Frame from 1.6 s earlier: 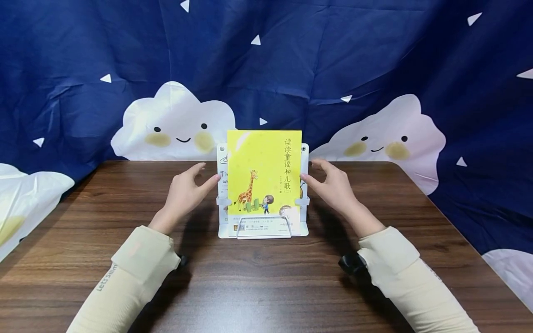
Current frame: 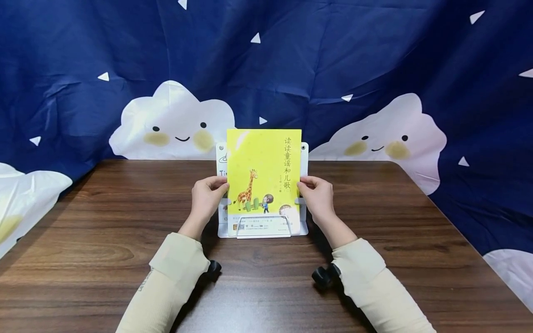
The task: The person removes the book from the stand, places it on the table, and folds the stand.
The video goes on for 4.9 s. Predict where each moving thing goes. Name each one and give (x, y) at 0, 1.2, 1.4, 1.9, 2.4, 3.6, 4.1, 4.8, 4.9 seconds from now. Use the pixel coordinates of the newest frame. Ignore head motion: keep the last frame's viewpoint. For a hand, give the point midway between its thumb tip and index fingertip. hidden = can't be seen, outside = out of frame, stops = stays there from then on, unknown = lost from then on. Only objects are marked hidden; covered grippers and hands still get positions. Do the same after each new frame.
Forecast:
yellow book with giraffe cover: (264, 181) (264, 181) (264, 180) (263, 178) (260, 170) (257, 140) (245, 135) (211, 152) (208, 155)
left hand: (235, 182) (235, 181) (234, 181) (233, 178) (231, 171) (221, 147) (208, 144) (174, 155) (170, 156)
right hand: (304, 180) (305, 179) (305, 178) (304, 176) (303, 169) (304, 139) (294, 136) (259, 150) (255, 151)

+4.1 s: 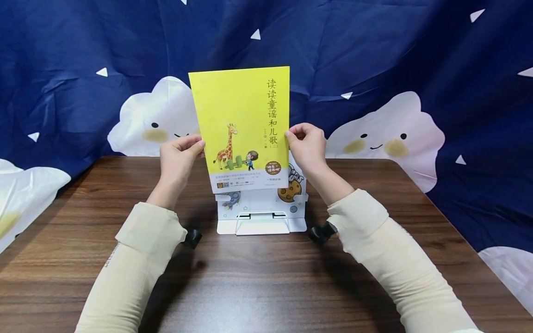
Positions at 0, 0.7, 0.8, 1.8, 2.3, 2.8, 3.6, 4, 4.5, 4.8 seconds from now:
yellow book with giraffe cover: (245, 132) (211, 150) (207, 152) (167, 181) (158, 195) (155, 203) (160, 214) stops
left hand: (207, 142) (173, 152) (169, 153) (132, 178) (126, 194) (126, 202) (135, 208) stops
right hand: (294, 134) (258, 147) (255, 149) (214, 174) (202, 186) (197, 196) (203, 211) (203, 218) stops

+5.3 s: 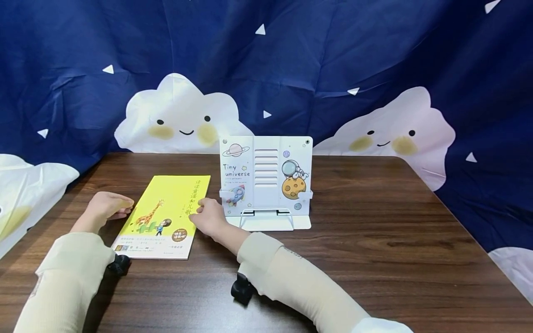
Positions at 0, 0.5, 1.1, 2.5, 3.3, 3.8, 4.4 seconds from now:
left hand: (140, 203) (146, 186) (168, 160) (226, 174) (230, 179) (230, 181) (230, 187)
right hand: (201, 209) (203, 199) (222, 185) (315, 174) (311, 184) stops

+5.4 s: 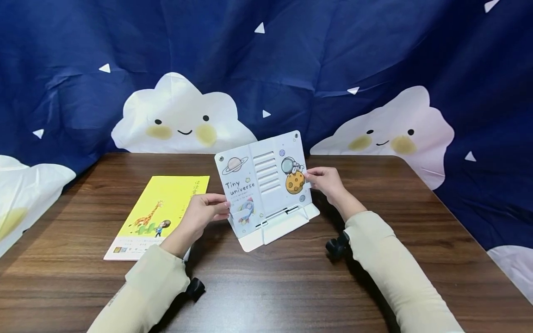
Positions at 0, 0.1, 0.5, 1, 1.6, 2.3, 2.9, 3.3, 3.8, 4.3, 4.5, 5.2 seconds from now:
white space-themed folding book stand: (269, 191) (270, 192) (271, 194) (272, 196) stops
left hand: (237, 202) (238, 205) (243, 212) (253, 221) (263, 229) (276, 229) (286, 228) (291, 227) (296, 227) (300, 225) stops
right hand: (311, 174) (310, 173) (306, 170) (301, 168) (295, 167) (288, 164) (281, 162) (279, 161) (275, 161) (271, 161) (270, 162) (265, 161)

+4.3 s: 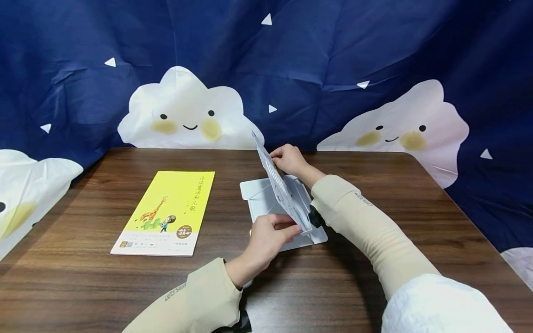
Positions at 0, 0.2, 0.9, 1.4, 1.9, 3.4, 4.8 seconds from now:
left hand: (307, 224) (308, 223) (310, 223) (311, 221) (300, 223) (257, 207) (261, 213)
right hand: (277, 158) (275, 158) (270, 158) (270, 157) (276, 158) (302, 189) (304, 216)

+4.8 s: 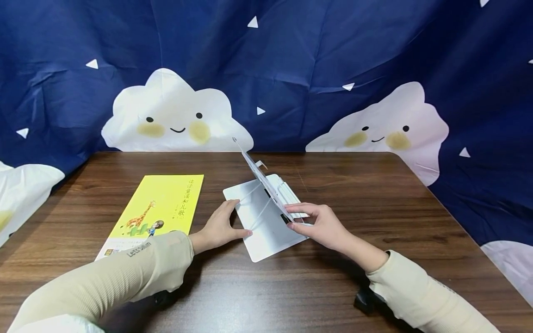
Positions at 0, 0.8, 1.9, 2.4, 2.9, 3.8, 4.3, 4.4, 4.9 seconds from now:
white space-themed folding book stand: (272, 199) (278, 194) (283, 190) (284, 189) (280, 191) (268, 201) (262, 203) (261, 204) (258, 207)
left hand: (251, 215) (251, 215) (251, 216) (251, 216) (251, 216) (245, 198) (234, 188) (233, 189) (228, 200)
right hand: (293, 217) (302, 214) (308, 210) (308, 210) (305, 211) (291, 221) (284, 227) (282, 228) (278, 232)

